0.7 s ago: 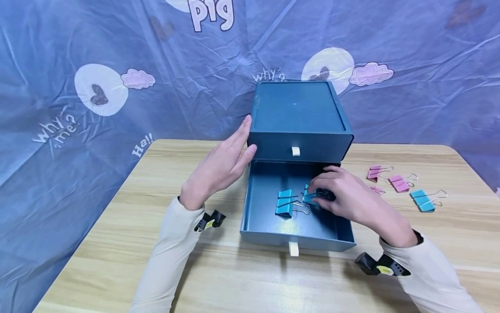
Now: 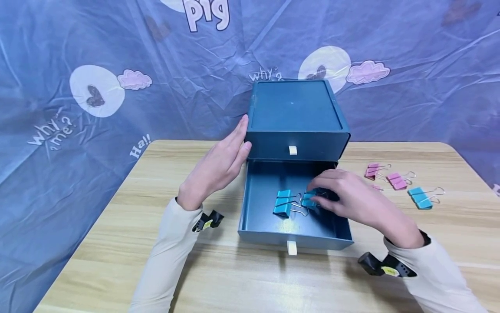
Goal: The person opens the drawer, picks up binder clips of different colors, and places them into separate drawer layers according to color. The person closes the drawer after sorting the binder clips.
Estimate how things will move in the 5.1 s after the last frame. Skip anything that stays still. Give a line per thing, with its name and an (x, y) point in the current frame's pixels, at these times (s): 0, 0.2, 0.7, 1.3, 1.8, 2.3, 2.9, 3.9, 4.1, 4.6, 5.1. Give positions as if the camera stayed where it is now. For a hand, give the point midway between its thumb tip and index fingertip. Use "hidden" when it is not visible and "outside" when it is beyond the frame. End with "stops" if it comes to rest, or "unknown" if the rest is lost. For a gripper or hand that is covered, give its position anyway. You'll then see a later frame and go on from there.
teal binder clip: (423, 197) (423, 197) (423, 197) (423, 197) (421, 201) (419, 202) (418, 202) (414, 195) (408, 190) (397, 170) (348, 178)
right hand: (317, 197) (331, 193) (402, 191) (434, 199) (419, 202) (415, 200) (415, 202) (413, 191) (407, 186) (408, 173) (358, 186)

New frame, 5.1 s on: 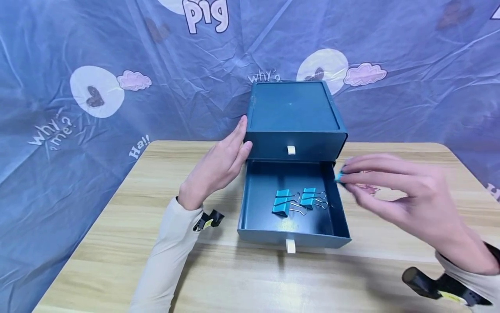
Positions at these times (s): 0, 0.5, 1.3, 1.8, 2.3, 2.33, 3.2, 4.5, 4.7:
teal binder clip: (341, 177) (281, 207) (272, 219) (268, 220) stops
right hand: (353, 186) (286, 209) (263, 225) (262, 229) (265, 228) (264, 228) (294, 256) (285, 252) (285, 256)

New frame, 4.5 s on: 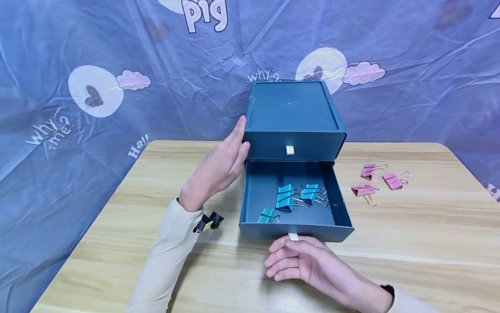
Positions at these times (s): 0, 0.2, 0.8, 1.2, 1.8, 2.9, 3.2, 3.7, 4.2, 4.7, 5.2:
dark teal middle drawer: (294, 206) (294, 206) (293, 199) (292, 197) (291, 195) (289, 183) (289, 180) (289, 177) (289, 174) stops
right hand: (285, 250) (284, 255) (282, 241) (280, 238) (279, 233) (279, 206) (278, 199) (278, 193) (279, 184) (284, 180) (282, 191)

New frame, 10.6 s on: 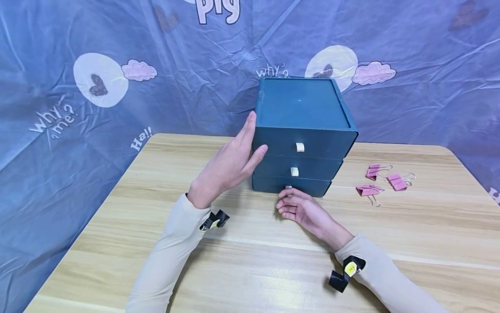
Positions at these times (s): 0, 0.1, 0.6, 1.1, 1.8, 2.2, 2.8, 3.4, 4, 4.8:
dark teal bottom drawer: (291, 185) (291, 185) (291, 185) (291, 185) (291, 185) (291, 186) (291, 191) (292, 202) (294, 209) (294, 213)
right hand: (288, 197) (288, 198) (288, 199) (287, 199) (284, 199) (287, 191) (289, 202) (289, 229) (291, 244) (282, 274)

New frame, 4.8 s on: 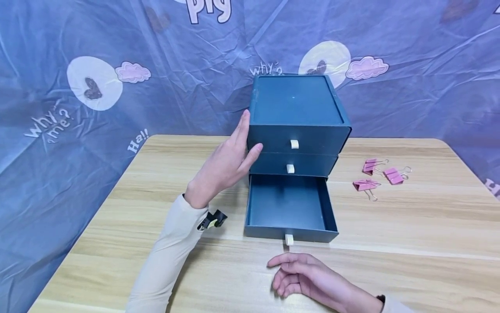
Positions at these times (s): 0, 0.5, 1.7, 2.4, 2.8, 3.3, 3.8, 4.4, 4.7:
pink binder clip: (366, 186) (366, 186) (363, 185) (364, 189) (364, 187) (360, 183) (358, 182) (352, 182) (347, 184)
right hand: (279, 270) (326, 215) (369, 183) (369, 191) (371, 186) (368, 184) (366, 184) (359, 183) (354, 187)

